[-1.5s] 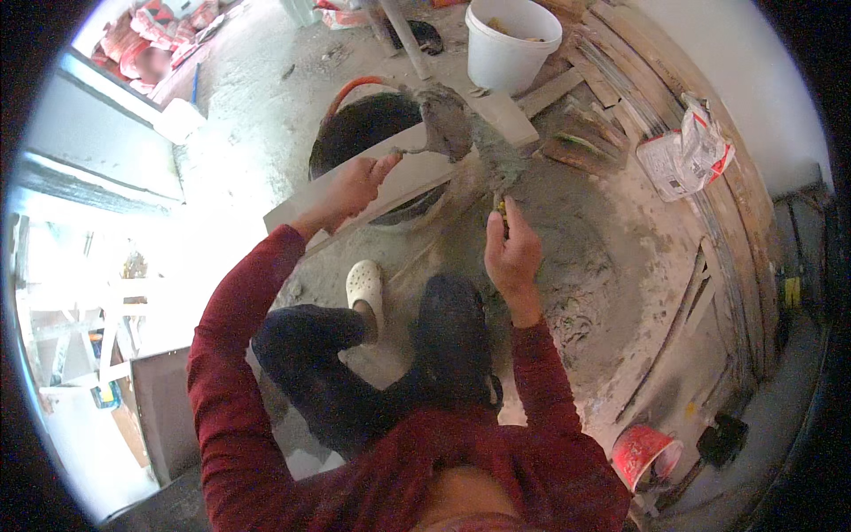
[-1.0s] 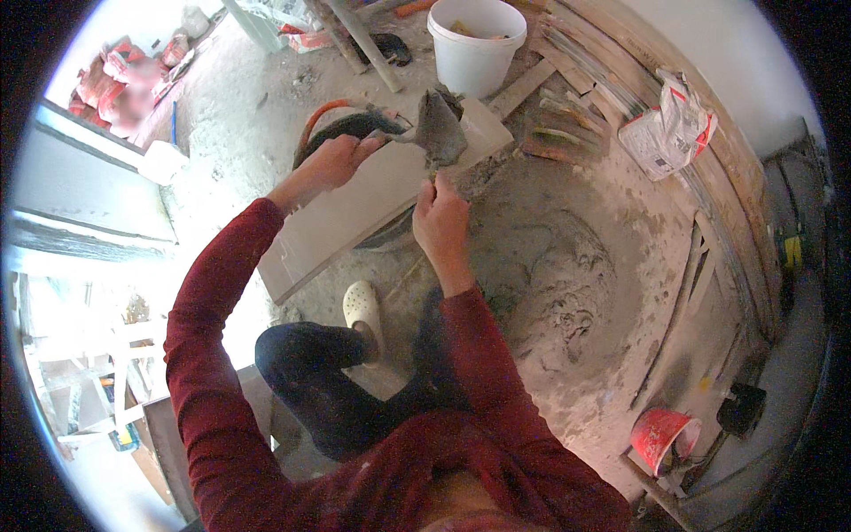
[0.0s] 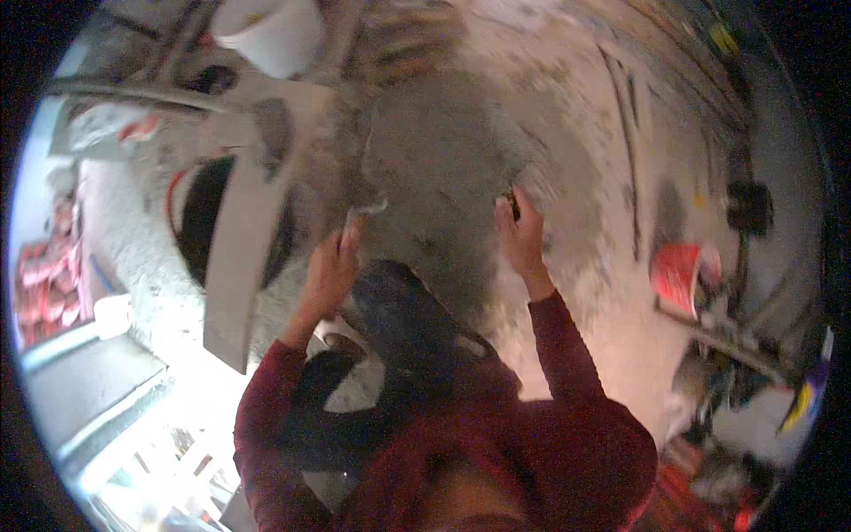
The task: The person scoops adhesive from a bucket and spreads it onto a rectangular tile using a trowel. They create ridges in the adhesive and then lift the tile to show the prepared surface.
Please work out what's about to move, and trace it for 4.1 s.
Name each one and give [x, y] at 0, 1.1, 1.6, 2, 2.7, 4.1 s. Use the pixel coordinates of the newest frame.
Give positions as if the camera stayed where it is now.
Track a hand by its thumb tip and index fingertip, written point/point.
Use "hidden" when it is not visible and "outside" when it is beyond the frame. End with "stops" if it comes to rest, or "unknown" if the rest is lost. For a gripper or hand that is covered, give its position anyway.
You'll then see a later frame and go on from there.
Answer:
long rectangular beige tile: [249, 213] [249, 213] [249, 213] [249, 213] [247, 238] [241, 249]
pointed trowel with yellow-black handle: [508, 166] [529, 267] [582, 227] [309, 130] [279, 149] [283, 101]
trowel with orange handle: [379, 203] [372, 236] stops
left hand: [355, 233]/[347, 232] [362, 246]/[364, 243] [378, 227]/[365, 202] [193, 334]/[180, 347] [223, 330]/[246, 324] [224, 333]/[241, 322]
right hand: [502, 206]/[504, 199] [542, 285]/[533, 288] [600, 252]/[587, 249] [366, 152]/[361, 132] [322, 170]/[307, 154] [306, 97]/[328, 96]

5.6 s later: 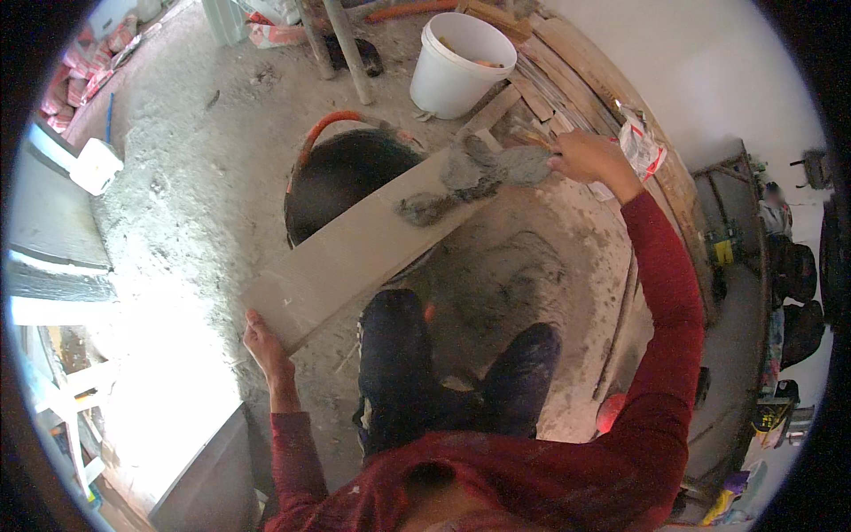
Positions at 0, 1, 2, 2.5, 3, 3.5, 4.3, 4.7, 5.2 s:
long rectangular beige tile: [368, 237] [379, 218] [479, 304] [474, 433] [448, 438] [450, 429] [473, 437] [474, 438] [479, 450]
pointed trowel with yellow-black handle: [529, 164] [509, 158] [644, 252] [542, 274] [412, 313] [395, 310] [396, 343] [445, 378] [407, 370]
left hand: [246, 311]/[268, 308] [250, 308]/[246, 292] [292, 422]/[285, 390] outside/[401, 518] [449, 507]/[446, 497] [461, 496]/[463, 485] [480, 487]/[479, 473] [483, 478]/[495, 475] outside
right hand: [552, 162]/[565, 157] [534, 150]/[523, 146] [651, 252]/[635, 250] [544, 285]/[536, 295] [424, 327]/[426, 323] [421, 322]/[416, 312] [422, 348]/[419, 335] [461, 371]/[462, 356] [428, 347]/[414, 352]

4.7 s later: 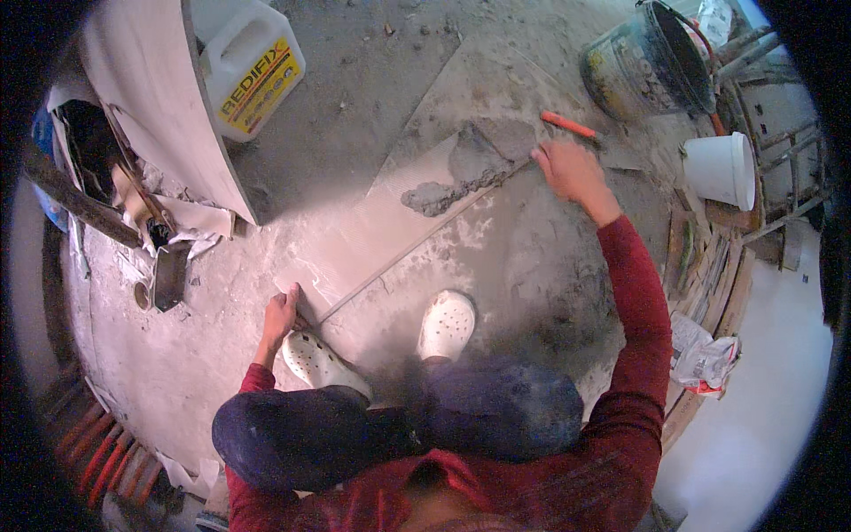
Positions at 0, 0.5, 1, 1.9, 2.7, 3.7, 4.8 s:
pointed trowel with yellow-black handle: [516, 145] [500, 113] [538, 151] [544, 184] [521, 198] [480, 216] [450, 237]
left hand: [293, 285]/[293, 310] [190, 261]/[192, 274] [359, 338]/[350, 298] [368, 346]/[361, 295] [364, 356]/[360, 307] [375, 357]/[373, 306] [369, 375]/[371, 327]
right hand: [535, 158]/[549, 160] [538, 130]/[530, 114] [560, 179]/[563, 165] [555, 204]/[556, 215] [533, 225]/[543, 224] [499, 230]/[511, 252] [466, 263]/[475, 259]

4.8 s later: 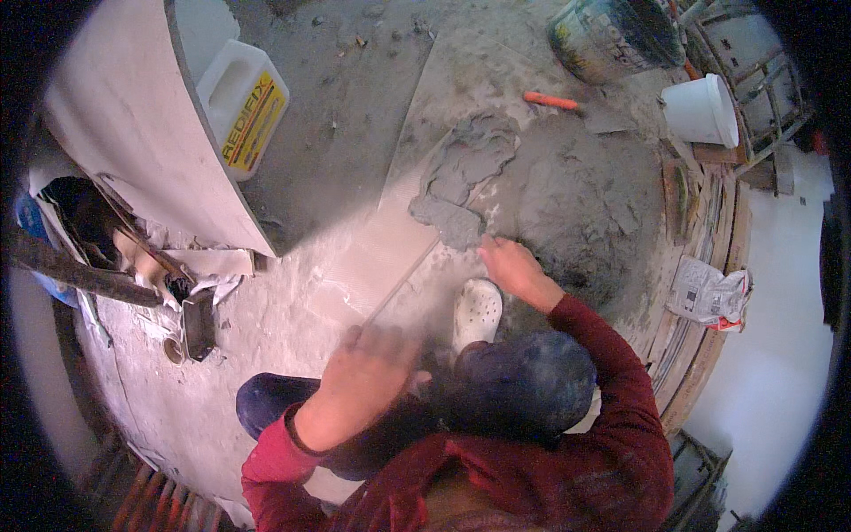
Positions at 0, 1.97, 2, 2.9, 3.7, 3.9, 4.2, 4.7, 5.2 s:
pointed trowel with yellow-black handle: [461, 230] [455, 221] [452, 223] [449, 239] [427, 247] [428, 262] [453, 246] [621, 288] [607, 229]
left hand: [422, 377]/[414, 333] [424, 393]/[415, 346] [424, 392]/[415, 346] [422, 394]/[418, 348] [424, 375]/[416, 327] [421, 375]/[417, 330] [416, 372]/[407, 322] [387, 323]/[381, 282] [388, 331]/[375, 292]
right hand: [481, 252]/[488, 246] [466, 237]/[486, 254] [464, 238]/[484, 255] [464, 256]/[475, 274] [439, 263]/[450, 267] [447, 281]/[456, 281] [477, 271]/[478, 267] [619, 309]/[625, 305] [621, 237]/[623, 241]

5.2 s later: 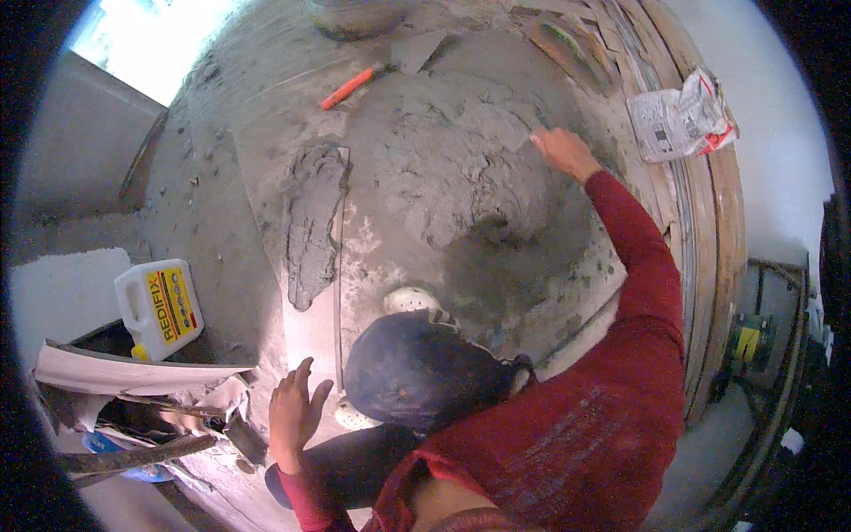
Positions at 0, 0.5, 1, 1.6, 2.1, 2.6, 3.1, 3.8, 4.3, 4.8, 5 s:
pointed trowel with yellow-black handle: [513, 141] [522, 189] [524, 173] [438, 202] [319, 330] [320, 314] [326, 324] [321, 326] [316, 327] [334, 306] [331, 310]
left hand: [328, 385]/[306, 360] [340, 365]/[321, 339] [345, 397]/[321, 367] [380, 425]/[350, 395] [402, 436]/[371, 407] [383, 436]/[364, 410] [383, 439]/[364, 413] [390, 433]/[363, 408] [393, 439]/[373, 414] [395, 434]/[366, 405] [400, 440]/[367, 410]
right hand: [531, 138]/[541, 138] [552, 210]/[551, 229] [559, 200]/[555, 214] [493, 218]/[509, 230] [330, 317]/[333, 301] [355, 296]/[333, 301] [366, 306]/[342, 310] [352, 312]/[330, 314] [351, 325]/[333, 319] [351, 308]/[361, 289] [347, 309]/[361, 291]

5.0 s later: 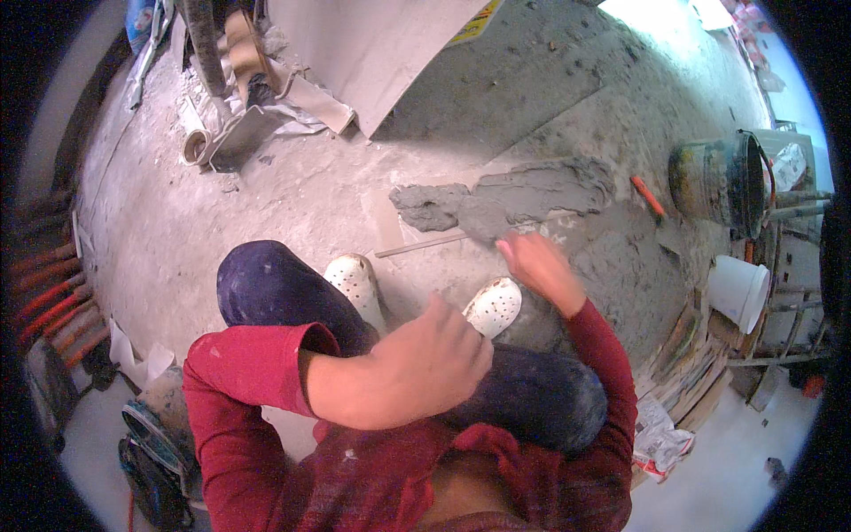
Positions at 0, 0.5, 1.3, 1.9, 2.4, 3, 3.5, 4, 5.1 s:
pointed trowel with yellow-black handle: [484, 223] [486, 229] [480, 239] [417, 236] [408, 239] [435, 243] [429, 245] [418, 247] [500, 217]
right hand: [501, 245]/[515, 251] [500, 250]/[512, 256] [499, 249]/[498, 266] [432, 248]/[442, 255] [421, 253]/[422, 270] [450, 260]/[464, 264] [449, 260]/[461, 265] [435, 263]/[449, 266] [524, 225]/[539, 231]

